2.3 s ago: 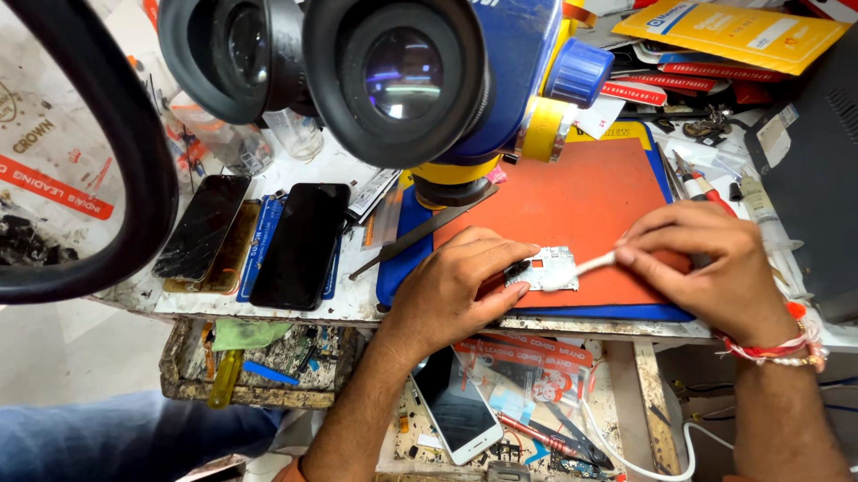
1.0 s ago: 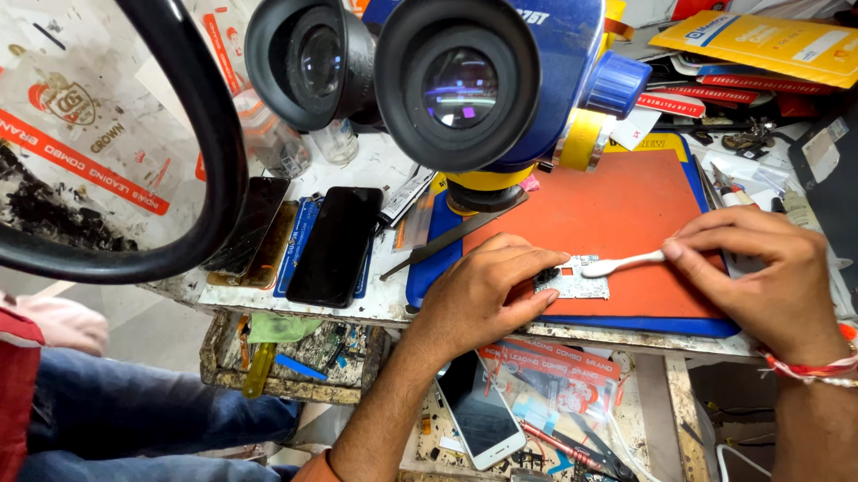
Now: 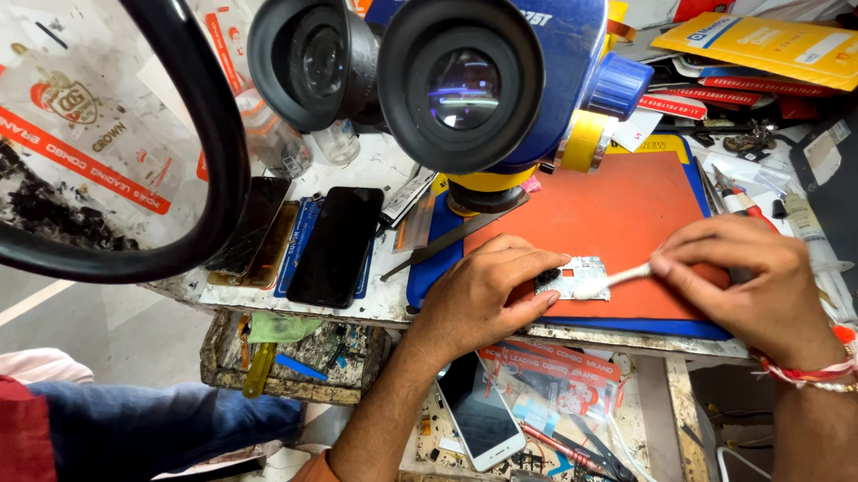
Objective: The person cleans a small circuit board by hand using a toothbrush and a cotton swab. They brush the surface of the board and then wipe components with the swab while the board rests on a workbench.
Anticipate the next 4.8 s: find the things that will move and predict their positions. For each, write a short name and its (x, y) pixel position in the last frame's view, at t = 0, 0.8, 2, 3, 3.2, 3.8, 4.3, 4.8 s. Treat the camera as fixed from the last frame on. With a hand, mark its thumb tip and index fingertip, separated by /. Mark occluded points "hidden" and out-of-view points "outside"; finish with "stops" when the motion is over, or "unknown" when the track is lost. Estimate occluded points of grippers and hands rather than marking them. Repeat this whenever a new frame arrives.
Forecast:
white and purple toothbrush: (654, 268) (654, 271) (658, 262) (646, 287) (650, 286) (644, 345) (608, 349) (614, 354)
left hand: (554, 297)/(564, 261) (552, 301)/(566, 249) (548, 301)/(563, 246) (549, 297)/(566, 248) (549, 296)/(566, 247) (573, 330)/(567, 271) (582, 319)/(565, 270) (559, 313)/(563, 264)
right hand: (662, 265)/(666, 259) (664, 265)/(663, 255) (666, 259)/(668, 250) (654, 283)/(654, 269) (659, 281)/(662, 269) (676, 410)/(632, 356) (617, 418)/(603, 338) (624, 432)/(608, 382)

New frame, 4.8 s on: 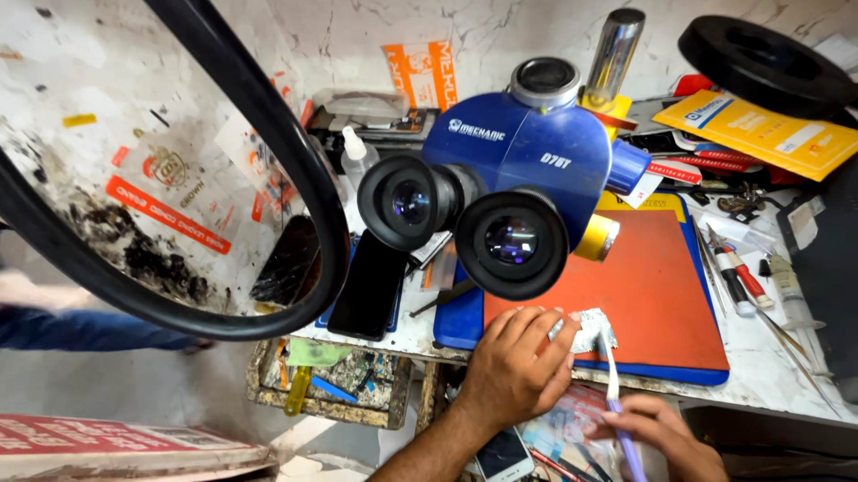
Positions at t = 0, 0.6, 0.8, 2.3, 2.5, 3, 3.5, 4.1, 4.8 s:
white and purple toothbrush: (613, 391) (614, 398) (608, 402) (622, 397) (621, 398) (625, 412) (615, 406) (616, 417) (616, 405)
left hand: (567, 359)/(572, 317) (566, 365)/(564, 332) (564, 367)/(568, 331) (562, 366)/(571, 336) stops
right hand: (619, 461)/(607, 417) (614, 434)/(619, 399) (604, 438)/(613, 404) (606, 435)/(624, 392) (604, 437)/(624, 396) (625, 445)/(627, 413) (605, 437)/(614, 400) (613, 446)/(614, 410) (601, 440)/(614, 402)

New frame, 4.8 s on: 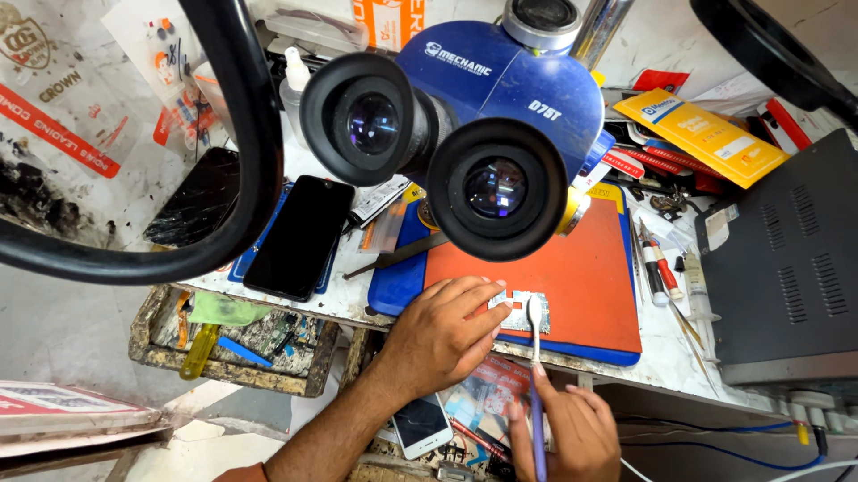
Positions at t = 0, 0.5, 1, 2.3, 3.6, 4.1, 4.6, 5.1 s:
white and purple toothbrush: (536, 372) (545, 384) (538, 376) (581, 305) (574, 284) (578, 279) (583, 287) (581, 289)
left hand: (492, 337)/(504, 308) (490, 337)/(505, 307) (491, 338)/(505, 307) (486, 332)/(501, 302) (491, 325)/(498, 287) (488, 323)/(495, 286) (489, 324)/(496, 291) (490, 326)/(498, 294)
right hand: (518, 404)/(535, 370) (542, 415)/(547, 386) (535, 402)/(540, 371) (592, 324)/(555, 282) (575, 299)/(549, 291) stops

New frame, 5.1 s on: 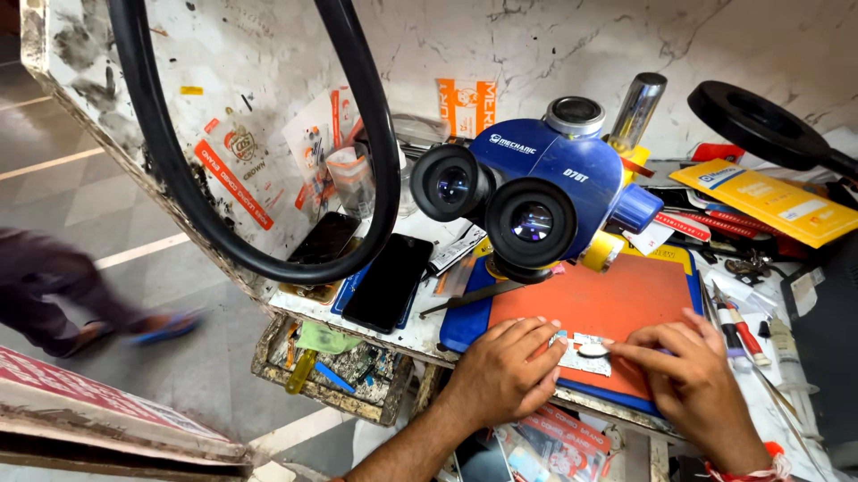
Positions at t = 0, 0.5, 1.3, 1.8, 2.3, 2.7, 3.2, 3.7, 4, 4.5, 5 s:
white and purple toothbrush: (649, 351) (654, 351) (646, 349) (630, 335) (628, 338) (648, 343) (658, 350) (649, 347) (650, 346) (650, 346) (638, 348)
small circuit board: (582, 352) (588, 352) (579, 351) (574, 346) (573, 337) (584, 345) (584, 350) (582, 346) (584, 345) (579, 347) (573, 345)
left hand: (553, 373)/(560, 343) (556, 375)/(566, 341) (548, 373)/(558, 338) (544, 366)/(553, 332) (546, 360)/(551, 327) (564, 364)/(564, 337) (572, 367)/(574, 328) (566, 365)/(573, 320) (567, 363)/(575, 321) (565, 369)/(564, 318) (567, 367)/(561, 321)
right hand: (647, 362)/(614, 347) (653, 367)/(611, 349) (639, 364)/(607, 344) (628, 353)/(601, 337) (620, 353)/(594, 342) (643, 359)/(609, 343) (642, 365)/(611, 350) (638, 360)/(607, 348) (639, 359)/(605, 344) (642, 359)/(606, 343) (634, 363)/(598, 349)

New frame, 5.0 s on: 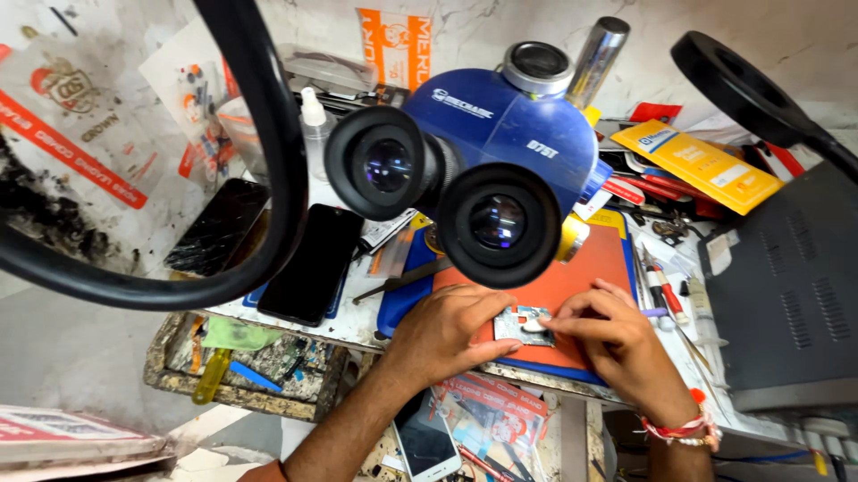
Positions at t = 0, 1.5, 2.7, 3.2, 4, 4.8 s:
white and purple toothbrush: (585, 320) (616, 326) (599, 331) (598, 334) (594, 337) (603, 330)
small circuit board: (523, 325) (541, 336) (528, 335) stops
left hand: (517, 350)/(510, 299) (532, 361)/(524, 312) (517, 359)/(509, 318) stops
right hand: (580, 334)/(547, 324) (602, 341)/(568, 325) (587, 340)/(554, 330) (587, 343)/(554, 336) (584, 345)/(552, 341) (589, 340)/(558, 326)

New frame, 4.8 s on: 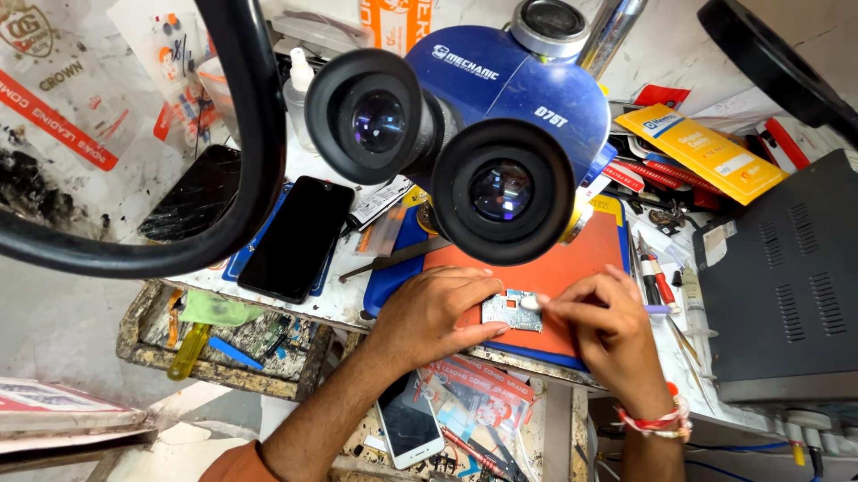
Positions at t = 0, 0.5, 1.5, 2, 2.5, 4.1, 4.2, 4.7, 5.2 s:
left hand: (502, 332)/(498, 287) (503, 335)/(498, 295) (501, 335)/(495, 296) (499, 335)/(495, 291) (499, 335)/(494, 289) outside/(667, 474) outside/(665, 468) (603, 432)/(615, 388) (507, 321)/(506, 271)

